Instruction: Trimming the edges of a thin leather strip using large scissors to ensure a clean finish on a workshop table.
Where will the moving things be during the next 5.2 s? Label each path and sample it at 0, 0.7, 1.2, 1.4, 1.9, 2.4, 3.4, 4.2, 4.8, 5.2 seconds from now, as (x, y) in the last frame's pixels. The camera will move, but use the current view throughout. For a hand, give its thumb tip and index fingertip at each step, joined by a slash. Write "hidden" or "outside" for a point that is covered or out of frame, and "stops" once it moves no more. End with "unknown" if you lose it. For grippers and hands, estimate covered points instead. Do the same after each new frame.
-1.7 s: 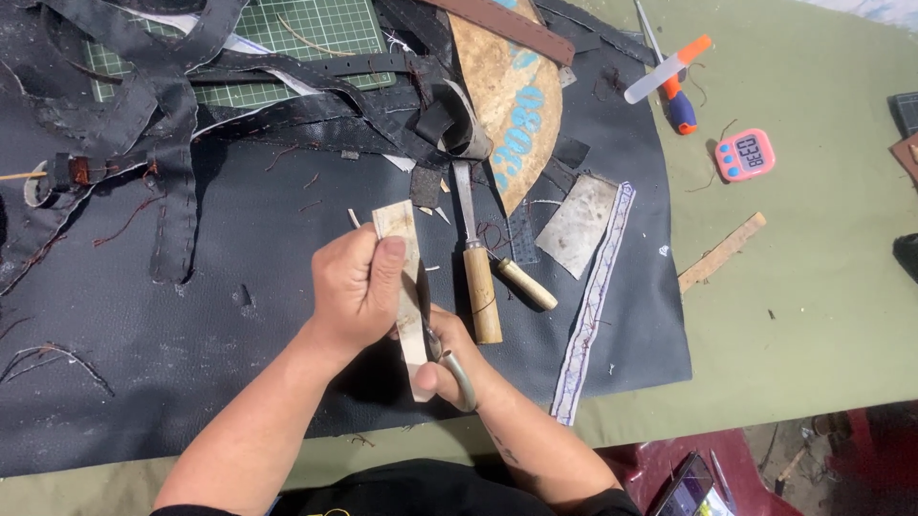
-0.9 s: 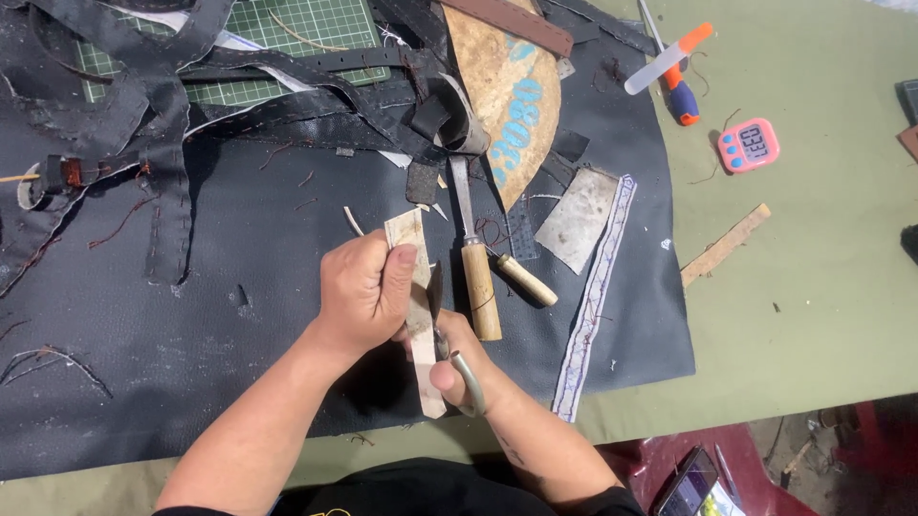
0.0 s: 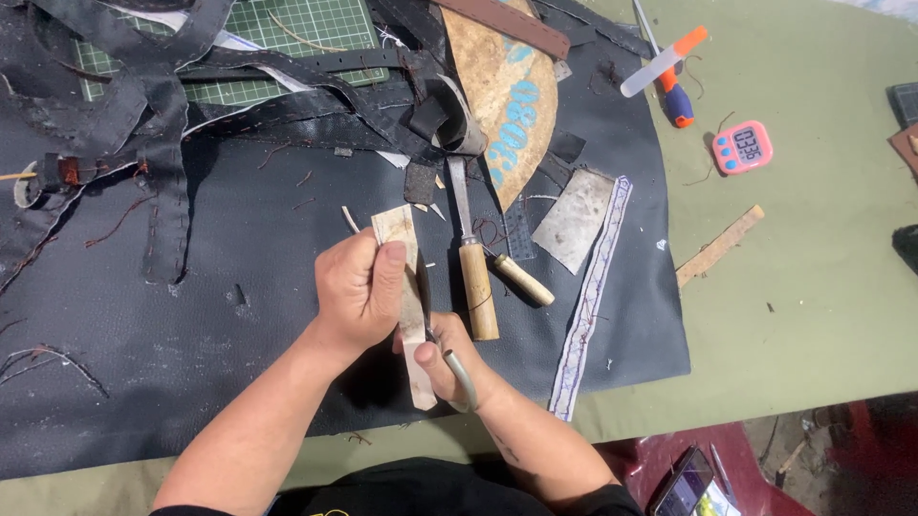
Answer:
pale tapered leather strip: (410, 305) (399, 309) (421, 319) (422, 321) (419, 321) (419, 322) (428, 324) (426, 322) (410, 313) (417, 316)
left hand: (388, 242)/(384, 283) (376, 227)/(374, 275) (409, 237)/(389, 283) (408, 239)/(389, 283) (407, 247)/(392, 290) (403, 249)/(390, 293) (417, 249)/(401, 290) (413, 257)/(404, 297) (380, 232)/(386, 275) (396, 238)/(398, 275)
right hand: (419, 342)/(395, 352) (417, 373)/(394, 356) (431, 390)/(403, 347) (451, 390)/(406, 353) (446, 372)/(405, 363) (432, 352)/(407, 367) (453, 391)/(407, 342) (443, 349)/(416, 367) (413, 363)/(427, 348) (431, 381)/(408, 342)

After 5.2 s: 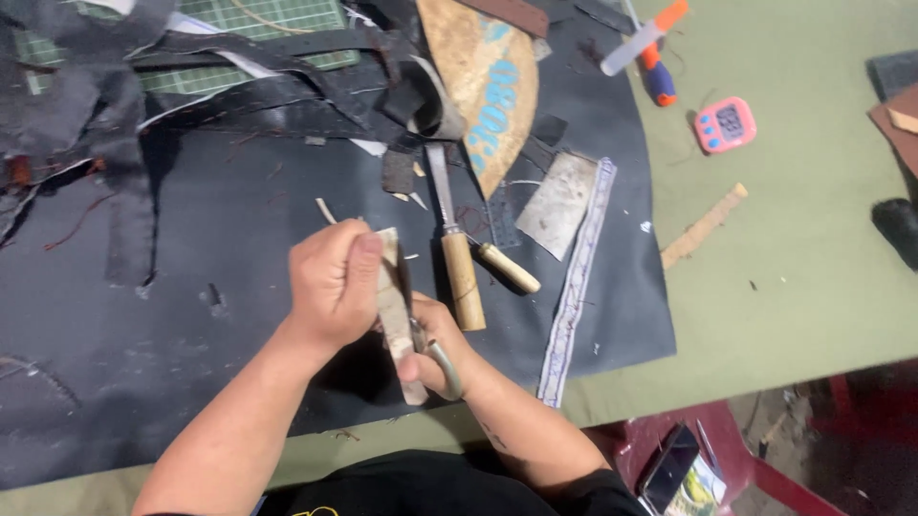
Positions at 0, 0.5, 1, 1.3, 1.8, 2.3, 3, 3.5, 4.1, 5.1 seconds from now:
pale tapered leather strip: (394, 312) (409, 326) (407, 327) (406, 327) (410, 325) (415, 326) (415, 323) (415, 329) (419, 339) (362, 111)
large metal scissors: (417, 330) (429, 329) (426, 331) (425, 330) (428, 323) (433, 325) (432, 317) (432, 324) (431, 315) (459, 260)
thin leather trimming: hidden hidden hidden hidden (308, 252) (308, 257) (353, 229) (334, 247) hidden (404, 254)
left hand: (369, 233)/(373, 270) (390, 244)/(380, 284) (391, 251)/(385, 290) (388, 249)/(383, 290) (413, 251)/(394, 291) (411, 251)/(394, 292) (416, 257)/(397, 294) (415, 259)/(396, 296) (415, 258)/(397, 295) (286, 191)/(250, 169)
right hand: (411, 379)/(389, 339) (438, 384)/(391, 336) (435, 359)/(397, 363) (418, 345)/(397, 367) (414, 385)/(366, 315) (451, 386)/(398, 349) (442, 377)/(401, 346) (457, 370)/(400, 352) (441, 335)/(411, 343) (423, 278)/(416, 277)

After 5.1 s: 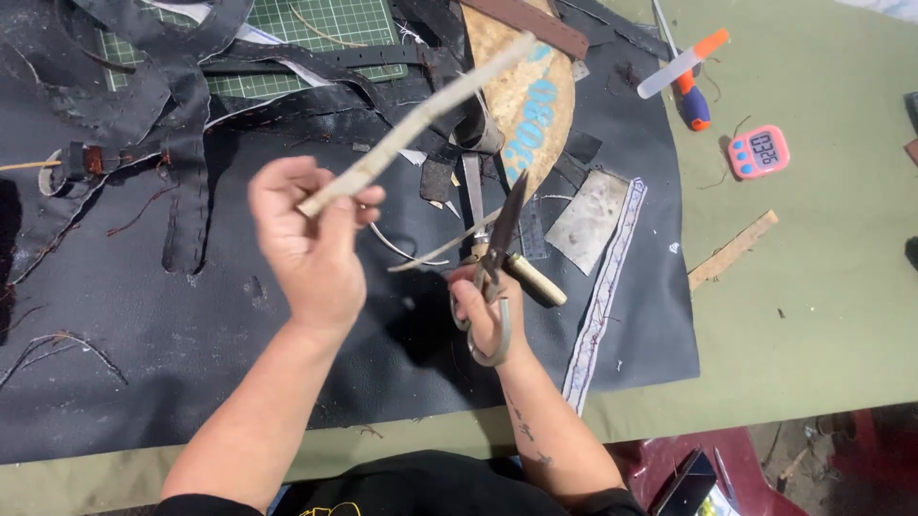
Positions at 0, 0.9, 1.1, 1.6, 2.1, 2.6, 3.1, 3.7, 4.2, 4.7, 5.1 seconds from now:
pale tapered leather strip: (416, 120) (406, 148) (357, 183) (334, 153) (359, 137) (364, 137) (379, 137) (426, 249) (396, 228) (372, 248) (328, 216)
large metal scissors: (491, 267) (486, 257) (475, 267) (466, 273) (464, 270) (464, 271) (468, 272) (604, 247) (552, 249) (544, 256) (508, 274)
left hand: (340, 190)/(311, 168) (404, 245)/(404, 238) (399, 238)/(393, 242) (389, 238)/(387, 237) (399, 249)/(394, 239) (402, 249)/(398, 239) (404, 252)/(402, 242) (364, 244)/(361, 240) (314, 219)/(308, 224) (415, 262)/(418, 267) (443, 257)/(452, 262)
right hand: (455, 281)/(448, 280) (487, 304)/(435, 269) (446, 302)/(430, 280) (439, 305)/(427, 285) (437, 303)/(426, 283) (435, 304)/(424, 284) (440, 300)/(429, 281) (558, 239)/(561, 226) (509, 261)/(508, 244) (494, 266)/(500, 252) (458, 286)/(463, 272)

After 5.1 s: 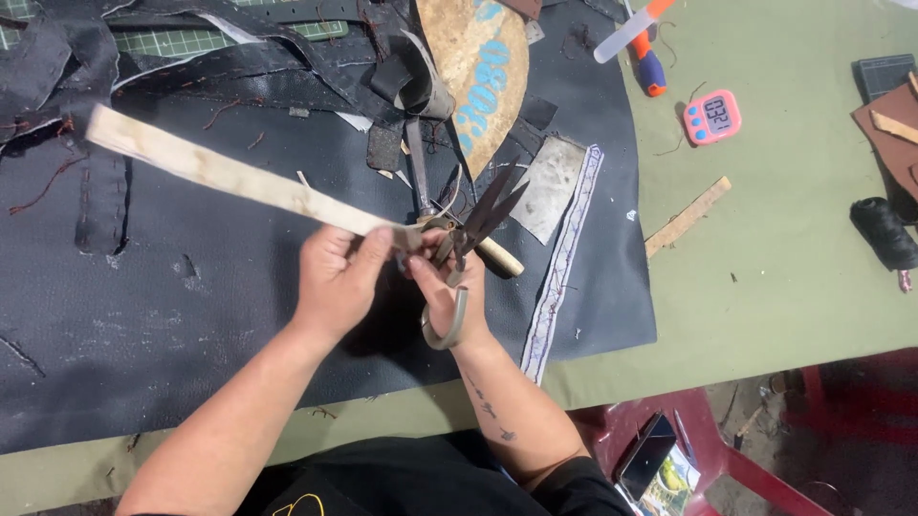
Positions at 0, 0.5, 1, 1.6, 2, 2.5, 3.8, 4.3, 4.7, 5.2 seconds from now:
pale tapered leather strip: (258, 183) (195, 77) (277, 53) (302, 60) (286, 64) (301, 66) (355, 81) (379, 85) stops
large metal scissors: (459, 244) (411, 276) (401, 277) (393, 290) (388, 289) (390, 292) (405, 293) (412, 288) (412, 294) (415, 302)
left hand: (387, 226)/(398, 232) (319, 162)/(328, 174) (303, 161)/(312, 177) (325, 171)/(341, 205) (317, 172)/(336, 206) (323, 173)/(340, 201) (366, 188)/(359, 219) (384, 199)/(374, 226) (385, 202)/(380, 235) (382, 211)/(380, 237)
right hand: (408, 258)/(414, 243) (369, 306)/(370, 275) (359, 317)/(358, 280) (368, 370)/(354, 292) (354, 359)/(346, 287) (376, 376)/(351, 278) (408, 378)/(360, 285) (424, 373)/(371, 286) (437, 373)/(377, 298) (374, 333)/(390, 321)

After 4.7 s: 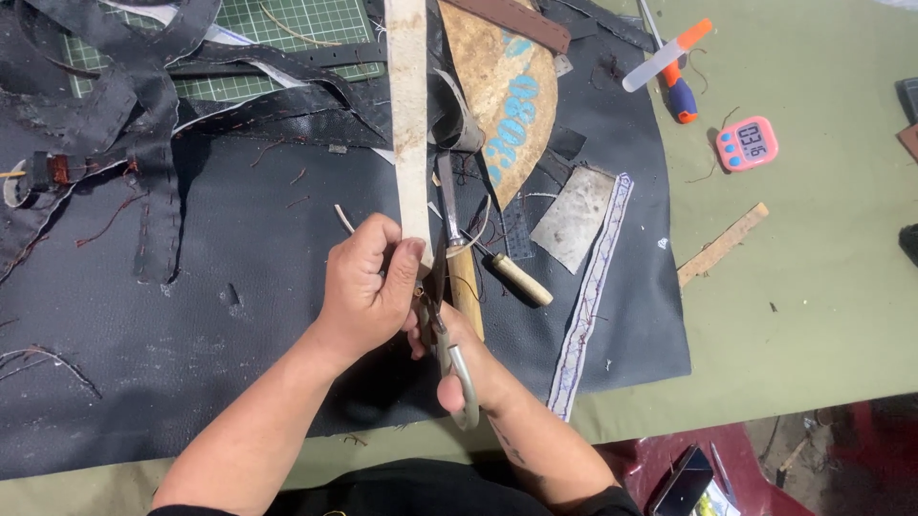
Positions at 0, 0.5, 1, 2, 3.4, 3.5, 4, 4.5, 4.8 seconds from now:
pale tapered leather strip: (410, 129) (412, 129) (413, 137) (362, 137) (395, 146) (393, 145) (393, 144) (412, 151) (402, 156)
large metal scissors: (438, 324) (440, 331) (441, 331) (422, 336) (432, 342) stops
left hand: (414, 238)/(408, 269) (410, 245)/(407, 269) (415, 246)/(412, 275) (375, 230)/(378, 268) (405, 251)/(388, 285) (404, 251)/(387, 286) (401, 253)/(388, 287) (410, 253)/(392, 288) (410, 261)/(390, 294)
right hand: (462, 405)/(402, 326) (400, 363)/(415, 349) (395, 349)/(409, 353) (413, 419)/(385, 339) (441, 382)/(402, 367) (437, 378)/(403, 365) (430, 371)/(403, 362) (438, 400)/(400, 349) (450, 394)/(400, 354)

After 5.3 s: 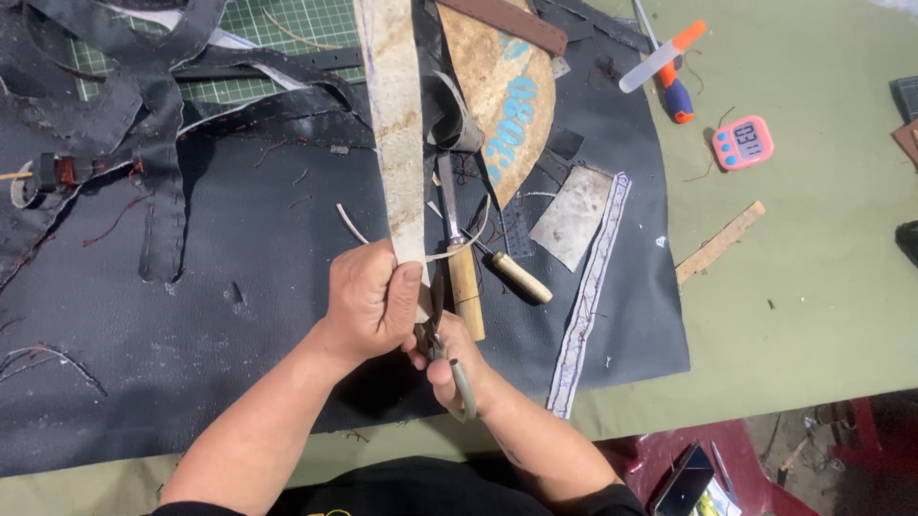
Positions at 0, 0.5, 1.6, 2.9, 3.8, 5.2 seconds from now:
pale tapered leather strip: (400, 155) (397, 151) (422, 161) (400, 157) (393, 156) (422, 169)
large metal scissors: (436, 344) (433, 339) (446, 325) (444, 335) (440, 330) (454, 327)
left hand: (409, 262)/(396, 295) (408, 258)/(394, 294) (421, 245)/(410, 281) (413, 250)/(404, 288) (405, 252)/(403, 289) (427, 249)/(416, 286)
right hand: (445, 375)/(411, 353) (436, 365)/(411, 359) (422, 393)/(395, 282) (461, 384)/(416, 342) (435, 355)/(424, 354) (473, 369)/(408, 320)

